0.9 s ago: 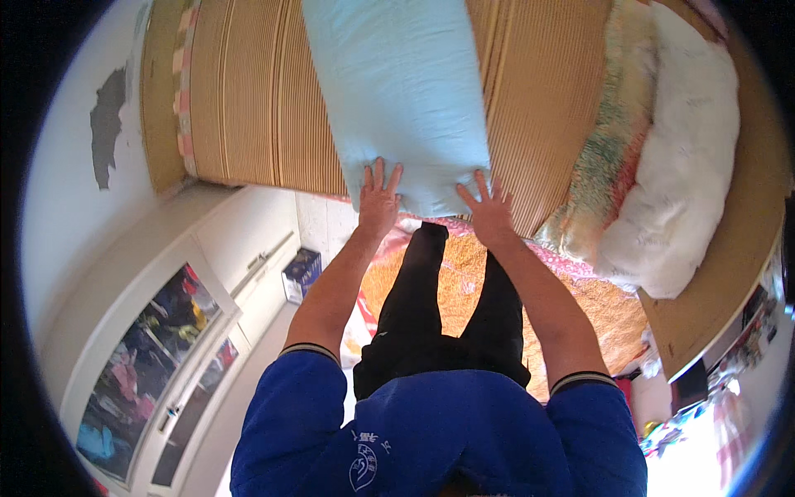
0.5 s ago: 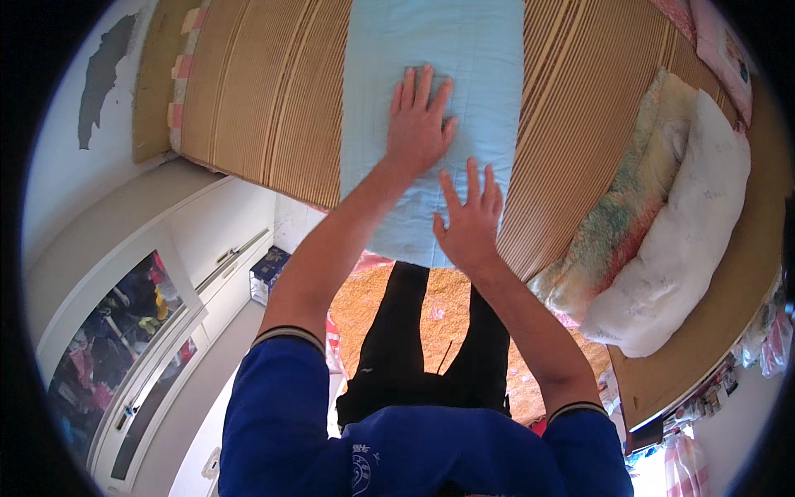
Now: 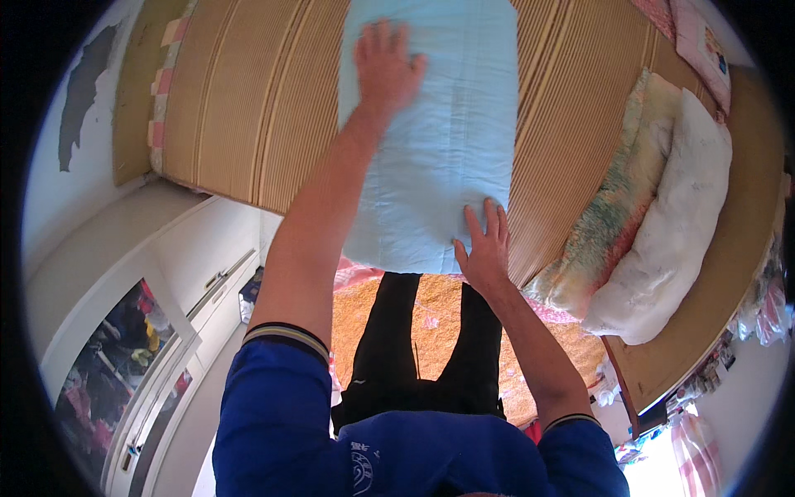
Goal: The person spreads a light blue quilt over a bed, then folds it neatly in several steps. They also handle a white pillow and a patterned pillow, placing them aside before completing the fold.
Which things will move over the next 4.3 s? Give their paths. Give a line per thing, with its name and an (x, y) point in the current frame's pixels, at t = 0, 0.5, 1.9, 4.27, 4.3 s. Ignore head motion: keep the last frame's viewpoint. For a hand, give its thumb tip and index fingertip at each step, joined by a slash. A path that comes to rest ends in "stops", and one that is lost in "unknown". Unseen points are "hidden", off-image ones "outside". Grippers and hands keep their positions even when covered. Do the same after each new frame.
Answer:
folded light blue quilt: (429, 118) (422, 125) (703, 262) (693, 248) (693, 248)
left hand: (425, 65)/(406, 32) (350, 119)/(343, 123) (662, 310)/(650, 275) (434, 330)/(428, 309) (428, 328)/(421, 307)
right hand: (461, 241)/(473, 207) (477, 170)/(494, 164) (679, 319)/(703, 305) (671, 302)/(691, 297) (669, 304)/(690, 299)

